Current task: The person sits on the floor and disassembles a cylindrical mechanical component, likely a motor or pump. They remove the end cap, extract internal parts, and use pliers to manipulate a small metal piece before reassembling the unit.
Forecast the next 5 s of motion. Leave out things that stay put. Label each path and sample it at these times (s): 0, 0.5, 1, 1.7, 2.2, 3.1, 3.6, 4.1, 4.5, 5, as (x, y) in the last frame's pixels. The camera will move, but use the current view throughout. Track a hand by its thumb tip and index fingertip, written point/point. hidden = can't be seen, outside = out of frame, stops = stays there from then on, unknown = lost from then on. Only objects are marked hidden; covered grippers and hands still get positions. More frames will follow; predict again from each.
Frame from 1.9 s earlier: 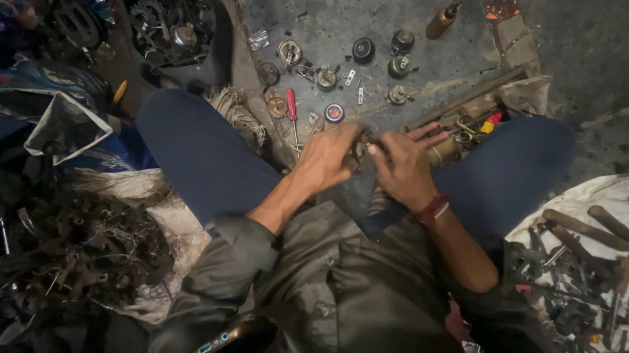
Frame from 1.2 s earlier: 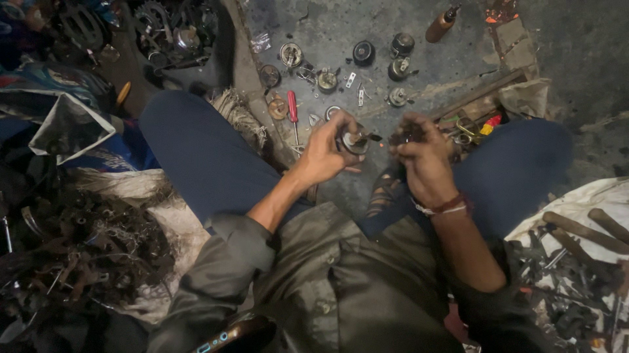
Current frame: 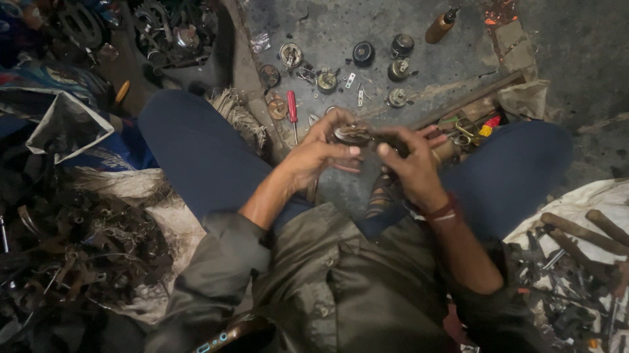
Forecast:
bicycle bell base with lever: (353, 134) (354, 138) (353, 139) (354, 132) (348, 136) (353, 139) (357, 143) (360, 144) (360, 146) (353, 147)
black bell dome: (395, 147) (391, 154) (388, 157) (388, 152) (400, 141) (379, 141) (379, 143) (380, 144) (382, 147) (377, 148)
left hand: (355, 151)/(354, 123) (343, 134)/(352, 127) (348, 132)/(349, 128) (348, 135)/(351, 113) (345, 146)/(341, 103) (372, 163)/(366, 124) (376, 164)/(365, 113) (373, 167)/(366, 110) (373, 171)/(367, 110) (370, 174)/(366, 107)
right hand: (381, 150)/(376, 135) (375, 143)/(382, 141) (370, 149)/(375, 144) (372, 145)/(374, 141) (401, 156)/(399, 116) (377, 164)/(386, 124) (375, 169)/(385, 126) (384, 160)/(387, 132) (406, 142)/(382, 143) (407, 145)/(381, 142)

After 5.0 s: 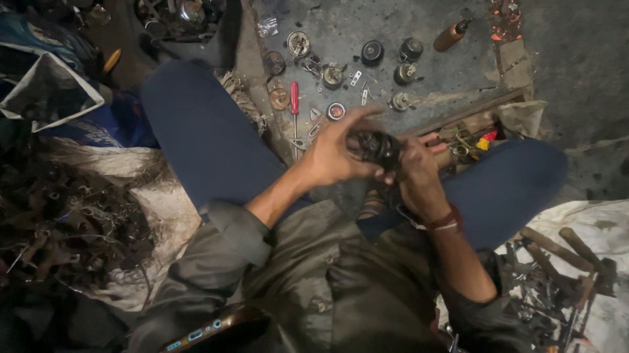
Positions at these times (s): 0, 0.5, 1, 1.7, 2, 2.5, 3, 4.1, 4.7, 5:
bicycle bell base with lever: (364, 145) (367, 145) (365, 141) (366, 141) (367, 142) (365, 143) (365, 144) (365, 146) (361, 137) (357, 133)
black bell dome: (384, 149) (387, 149) (385, 145) (385, 144) (386, 144) (383, 144) (384, 145) (383, 147) (381, 139) (371, 132)
left hand: (377, 174)/(382, 107) (377, 176)/(380, 106) (377, 170)/(375, 101) (379, 167)/(376, 100) (379, 168)/(377, 102) (378, 166)/(377, 101) (376, 168)/(374, 103) (378, 170)/(379, 104) (375, 165)/(369, 100) (371, 159)/(357, 95)
right hand: (416, 149)/(388, 143) (408, 145)/(396, 155) (407, 146)/(400, 118) (398, 151)/(395, 119) (419, 138)/(396, 118) (392, 158)/(396, 118) (400, 144)/(390, 121) (395, 147)/(386, 120) (406, 143)/(388, 128) (377, 154)/(377, 158)

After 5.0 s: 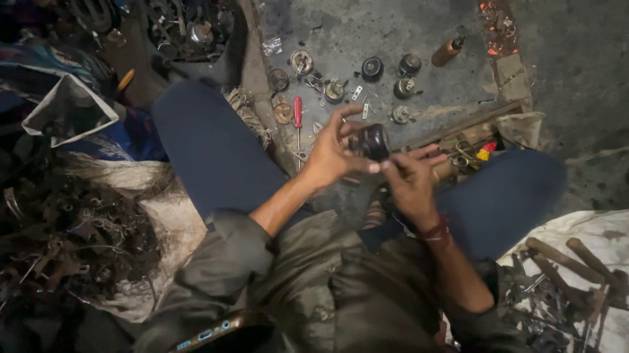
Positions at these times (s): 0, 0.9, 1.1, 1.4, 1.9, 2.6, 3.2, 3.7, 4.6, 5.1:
black bell dome: (375, 142) (369, 141) (364, 137) stops
left hand: (375, 168)/(362, 108) (368, 170)/(363, 108) (365, 163)/(355, 104) (360, 162)/(352, 108) (366, 160)/(355, 101) (368, 158)/(349, 100) (368, 159)/(352, 106) (366, 159)/(355, 102) (362, 159)/(358, 103) (363, 160)/(359, 107)
right hand: (382, 164)/(383, 168) (396, 156)/(399, 152) (388, 159)/(395, 153) (391, 149)/(399, 136) (387, 149)/(397, 127) (380, 157)/(393, 133) (387, 149)/(391, 143) (386, 147)/(393, 134) (392, 149)/(398, 134) (391, 145)/(397, 133)

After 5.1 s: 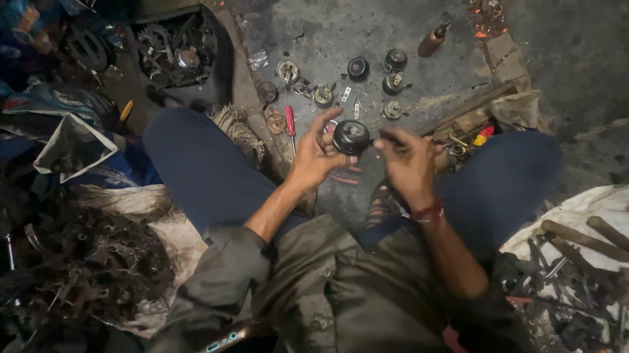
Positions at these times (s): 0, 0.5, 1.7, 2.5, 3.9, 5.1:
black bell dome: (351, 136) (350, 135) (350, 135) (352, 140) (340, 138) (341, 145)
left hand: (352, 161)/(340, 109) (352, 160)/(338, 106) (352, 157)/(328, 99) (351, 163)/(339, 104) (364, 159)/(332, 100) (361, 167)/(333, 101)
right hand: (377, 142)/(382, 129) (377, 142)/(383, 127) (378, 138)/(380, 124) (383, 147)/(378, 134) (364, 155)/(371, 150) (367, 156)/(368, 155)

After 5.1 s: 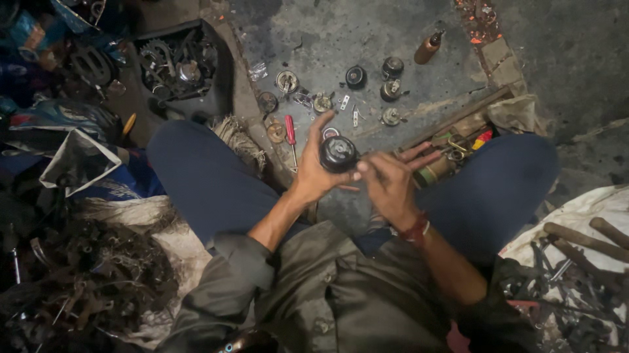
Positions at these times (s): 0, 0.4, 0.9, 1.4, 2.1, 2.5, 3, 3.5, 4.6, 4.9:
bicycle bell base with lever: (338, 164) (336, 163) (331, 159) (330, 157) (332, 157) (333, 155) (332, 157) (321, 145) (334, 152) (313, 137)
black bell dome: (338, 153) (336, 152) (329, 147) (328, 147) (331, 146) (329, 146) (329, 148) (322, 137) (331, 145) (368, 99)
left hand: (358, 175)/(329, 111) (348, 173)/(332, 113) (344, 171)/(324, 111) (343, 171)/(338, 126) (345, 171)/(336, 118) (346, 170)/(331, 114) (344, 173)/(335, 118) (336, 147)/(300, 102) (336, 160)/(313, 105) (325, 143)/(295, 96)
right hand: (363, 163)/(364, 162) (361, 163)/(365, 167) (354, 166)/(362, 161) (355, 157)/(359, 153) (353, 154)/(357, 146) (356, 156)/(363, 142) (360, 152)/(363, 141) (353, 147)/(362, 123) (317, 160)/(331, 104) (357, 113)/(366, 81)

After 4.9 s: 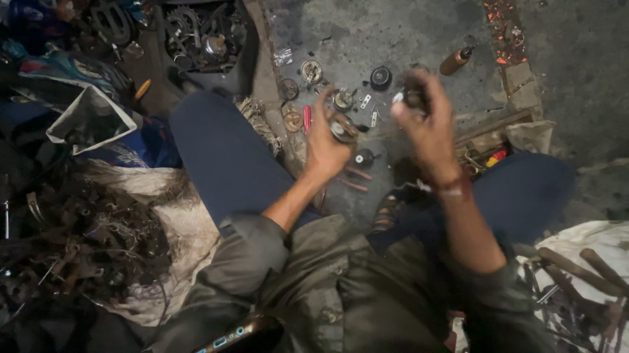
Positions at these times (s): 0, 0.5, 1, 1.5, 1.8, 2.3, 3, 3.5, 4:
bicycle bell base with lever: (342, 129) (333, 123) (332, 121) (353, 133) (356, 138) stops
black bell dome: (414, 97) (395, 121) (382, 139) (372, 152) stops
chrome bell dome: hidden hidden hidden (372, 116) (363, 129) (361, 132) (360, 133) stops
left hand: (353, 137)/(331, 85) (347, 125)/(313, 83) (340, 122)/(313, 80) (356, 144)/(323, 86) (360, 150)/(323, 92) (360, 149)/(324, 102) (364, 144)/(329, 104) (366, 148)/(330, 108) (365, 149)/(328, 99)
right hand: (394, 110)/(406, 80) (356, 141)/(361, 134) (347, 132)/(349, 124) (386, 137)/(367, 98) (375, 148)/(357, 111) (374, 146)/(351, 116) stops

